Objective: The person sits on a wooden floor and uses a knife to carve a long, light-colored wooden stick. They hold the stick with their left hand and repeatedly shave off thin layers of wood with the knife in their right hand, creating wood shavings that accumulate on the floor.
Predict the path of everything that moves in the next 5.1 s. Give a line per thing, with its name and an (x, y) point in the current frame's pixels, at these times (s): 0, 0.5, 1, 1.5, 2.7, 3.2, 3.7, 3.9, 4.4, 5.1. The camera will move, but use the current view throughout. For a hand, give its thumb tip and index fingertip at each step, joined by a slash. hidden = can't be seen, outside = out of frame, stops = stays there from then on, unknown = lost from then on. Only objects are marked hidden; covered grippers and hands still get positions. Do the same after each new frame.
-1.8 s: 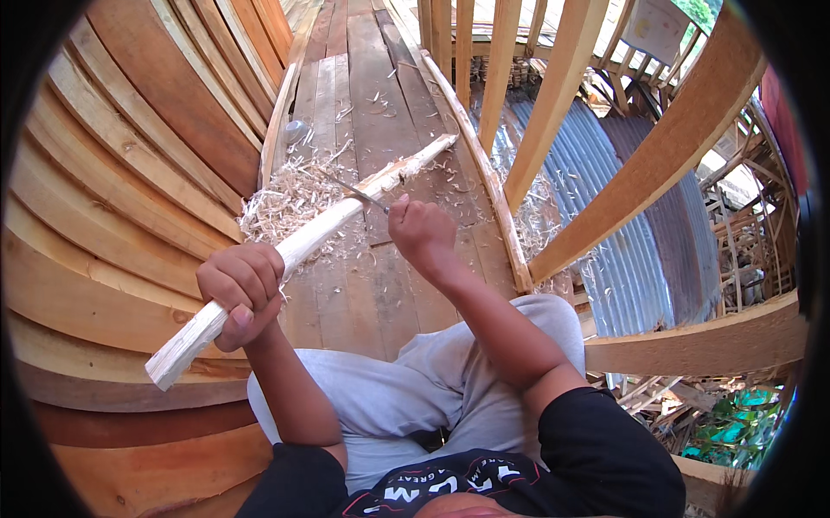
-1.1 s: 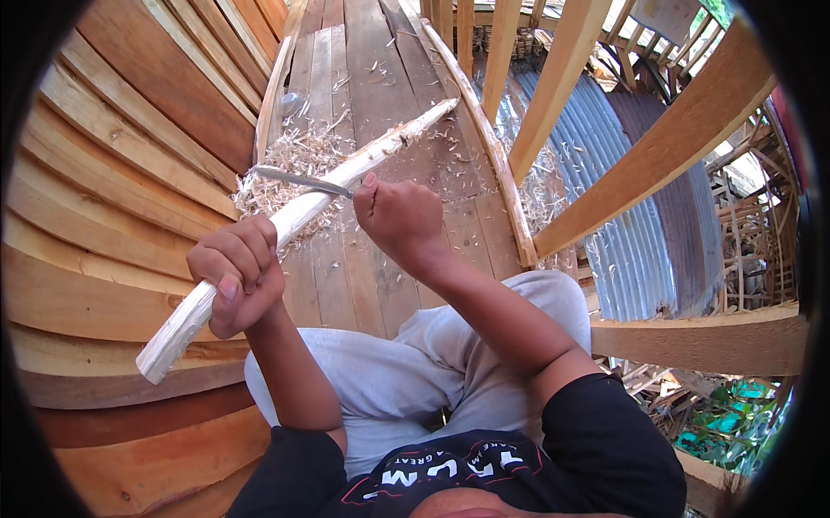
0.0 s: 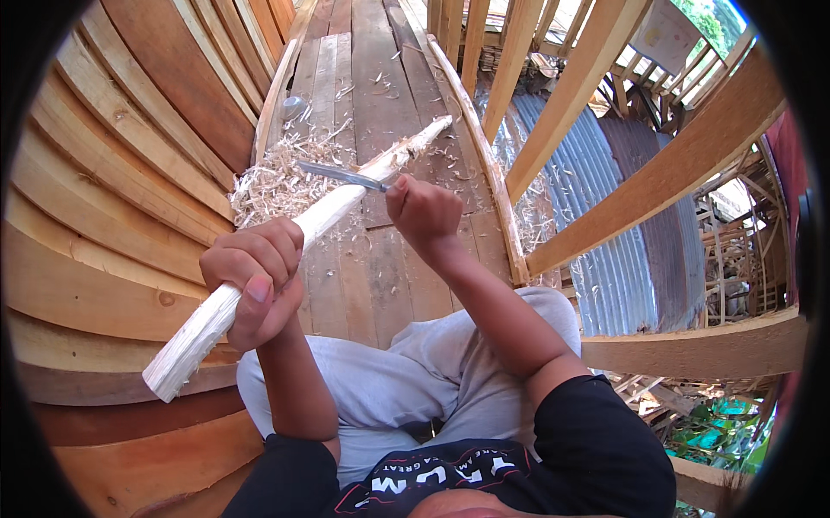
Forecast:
long pale wooden stick: (329, 208) (333, 202) (347, 207) (335, 224) (346, 214) (342, 222) (344, 218) (336, 216) (333, 211) (335, 203)
dark-handled knife: (363, 181) (398, 162) (400, 171) (394, 178) (416, 154) (406, 162) (413, 181) (412, 181) (411, 166) (401, 161)
left hand: (277, 290)/(272, 298) (273, 282)/(270, 286) (271, 282)/(265, 285) (273, 288)/(268, 291) (273, 288)/(266, 290) (291, 300)/(277, 300) (272, 301)/(261, 300) (251, 288)/(248, 295) (243, 277)/(241, 287) (244, 288)/(238, 297)
right hand: (411, 172)/(415, 195) (410, 161)/(419, 192) (405, 175)/(413, 197) (400, 177)/(408, 208) (415, 160)/(410, 177) (403, 159)/(423, 195) (404, 167)/(428, 200) (405, 170)/(428, 201) (417, 169)/(411, 198) (400, 163)/(416, 199)

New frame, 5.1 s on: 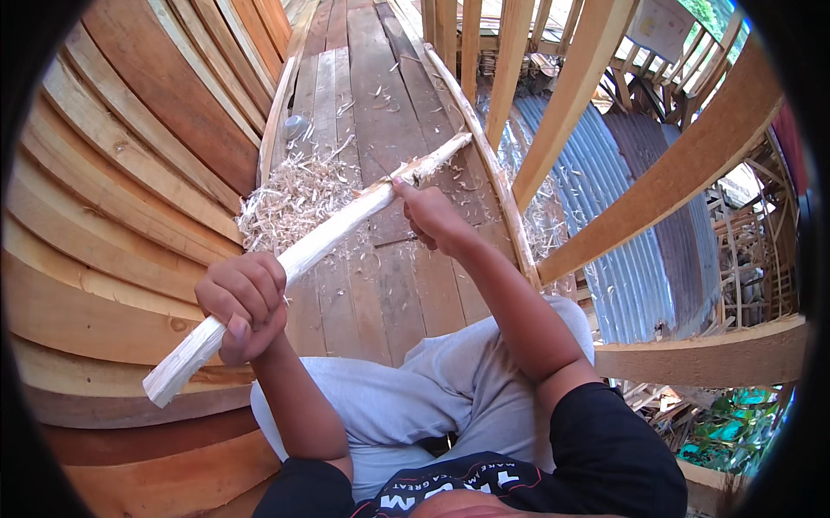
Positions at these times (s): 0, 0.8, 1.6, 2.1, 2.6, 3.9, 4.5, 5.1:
long pale wooden stick: (328, 233) (330, 218) (292, 229) (282, 233) (280, 225) (279, 227) (270, 234) (280, 226)
dark-handled knife: (394, 183) (517, 137) (439, 274) (433, 276) (433, 276) (433, 276) (433, 276) (440, 276)
left hand: (243, 322)/(241, 329) (211, 290)/(222, 306) (197, 272)/(214, 293) (197, 274)/(212, 295) (195, 272)/(212, 295) (197, 260)/(214, 281) (197, 254)/(215, 276) (192, 246)/(209, 272)
right hand: (398, 181)/(416, 216) (513, 150)/(513, 147) (454, 262)/(460, 249) (433, 238)/(442, 233) (470, 168)/(472, 164) (483, 216)/(484, 217) (342, 102)/(347, 94) (466, 272)/(467, 263)

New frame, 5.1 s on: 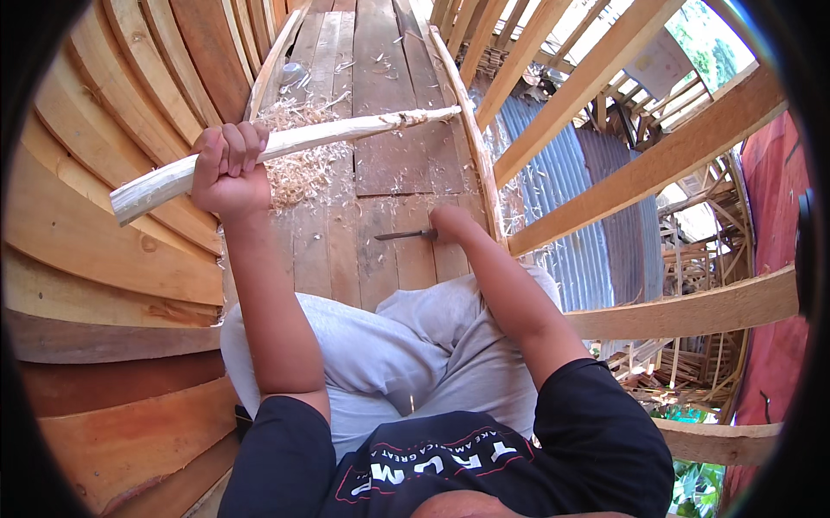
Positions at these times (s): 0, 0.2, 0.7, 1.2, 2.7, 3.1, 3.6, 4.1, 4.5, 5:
dark-handled knife: (419, 233) (409, 219) (398, 200) (380, 214) (430, 199) (410, 234) (413, 230) (399, 214) (388, 244) (370, 199)
right hand: (437, 237)/(438, 230) (434, 223)/(435, 216) (417, 223)/(415, 211) (399, 231)/(399, 227) (439, 213)/(431, 202) (420, 229)/(406, 217) (428, 234)/(414, 224) (413, 231)/(401, 220) (409, 244)/(398, 238) (384, 216)/(379, 206)

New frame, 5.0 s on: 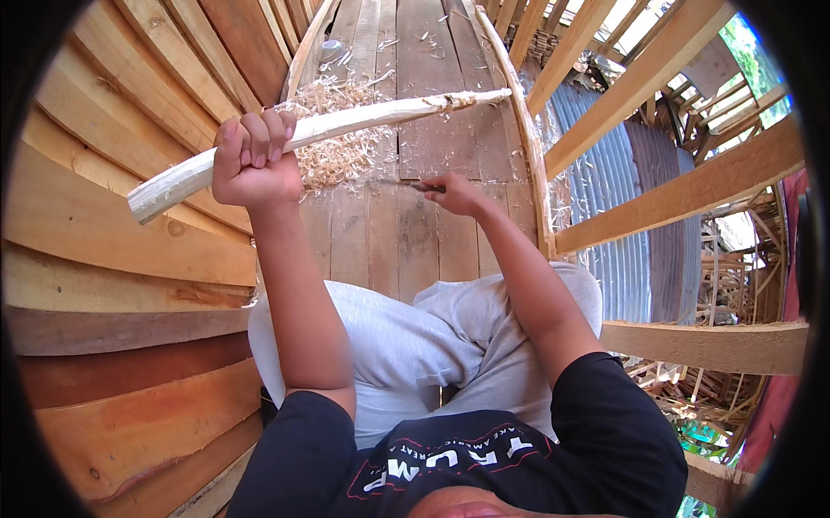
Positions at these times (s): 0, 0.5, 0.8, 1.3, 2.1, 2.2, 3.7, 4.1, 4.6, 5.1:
long pale wooden stick: (336, 123) (336, 120) (335, 122) (340, 121) (346, 119) (343, 121) (353, 119) (359, 117) (354, 117) (341, 117)
dark-handled knife: (415, 185) (391, 224) (391, 215) (423, 203) (446, 180) (470, 207) (488, 140) (482, 158) (472, 160) (418, 165)
right hand: (429, 202)/(424, 190) (413, 218)/(411, 213) (408, 217)/(407, 211) (440, 203)/(439, 196) (471, 185)/(465, 174) (485, 201)/(478, 192) (498, 162)/(503, 161) (481, 181)/(484, 174) (470, 176)/(476, 169) (431, 176)/(430, 165)

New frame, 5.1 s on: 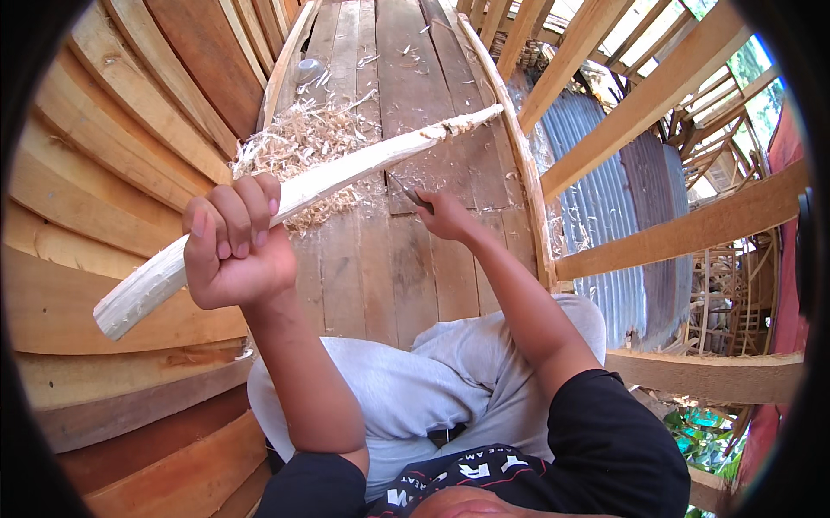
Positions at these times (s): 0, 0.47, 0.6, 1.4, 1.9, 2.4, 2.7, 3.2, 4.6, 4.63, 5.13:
long pale wooden stick: (327, 177) (317, 184) (340, 175) (337, 177) (341, 176) (318, 187) (297, 195) (293, 196) (313, 185) stops
dark-handled knife: (410, 194) (444, 166) (403, 188) (449, 205) (431, 210) (467, 217) (440, 212) (440, 206) (413, 219) (402, 224) (389, 230)
left hand: (198, 216)/(218, 251) (213, 206)/(229, 245) (221, 200)/(236, 238) (206, 194)/(223, 230) (213, 188)/(230, 224) (220, 183)/(240, 221) (218, 184)/(236, 225) (215, 187)/(233, 227) (208, 197)/(226, 237) (208, 197)/(226, 237) unknown
right hand: (424, 207)/(422, 193) (439, 189)/(441, 162) (415, 203)/(404, 174) (463, 237)/(470, 203) (440, 241)/(441, 201) (452, 244)/(465, 225) (414, 242)/(432, 222) (412, 234)/(440, 203) (404, 239)/(413, 217) (401, 243)/(406, 220) (389, 252)/(393, 231)

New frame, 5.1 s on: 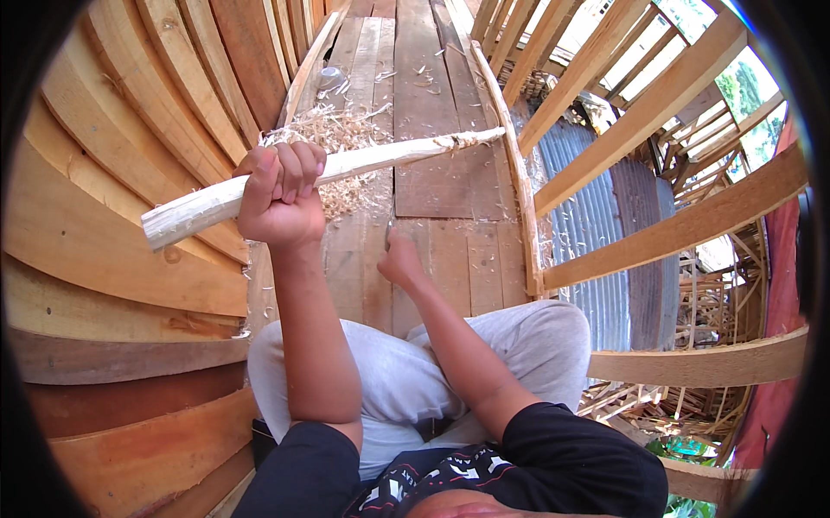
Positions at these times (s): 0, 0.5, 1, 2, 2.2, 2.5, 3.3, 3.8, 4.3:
long pale wooden stick: (349, 162) (349, 162) (348, 164) (349, 157) (355, 157) (359, 161) (442, 188) (413, 168) (443, 188)
dark-handled knife: (389, 233) (383, 228) (375, 233) (422, 174) (418, 179) (456, 208) (454, 170) stops
right hand: (387, 253)/(392, 235) (381, 256)/(394, 227) (375, 258)/(384, 230) (419, 187)/(416, 182) (422, 189)/(424, 190) (467, 204)/(487, 218) (468, 196)/(469, 190) (471, 181)/(473, 176) (465, 182)/(454, 213)

